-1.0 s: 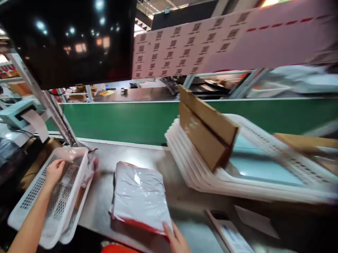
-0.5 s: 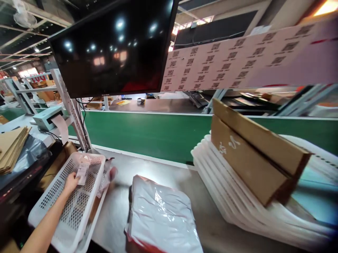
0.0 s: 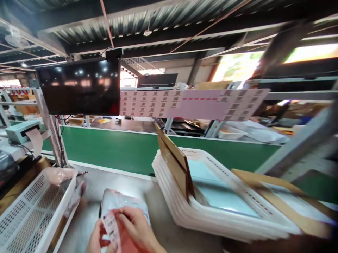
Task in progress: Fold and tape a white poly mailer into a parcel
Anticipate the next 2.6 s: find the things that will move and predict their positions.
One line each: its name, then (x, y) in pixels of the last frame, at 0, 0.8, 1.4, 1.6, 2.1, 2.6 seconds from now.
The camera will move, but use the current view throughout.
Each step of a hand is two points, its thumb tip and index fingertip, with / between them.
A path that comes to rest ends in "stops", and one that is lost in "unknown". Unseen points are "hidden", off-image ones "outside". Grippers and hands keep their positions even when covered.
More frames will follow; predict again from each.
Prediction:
small white printed label: (112, 228) outside outside outside outside outside
right hand: (114, 211)/(113, 223) outside outside outside outside outside

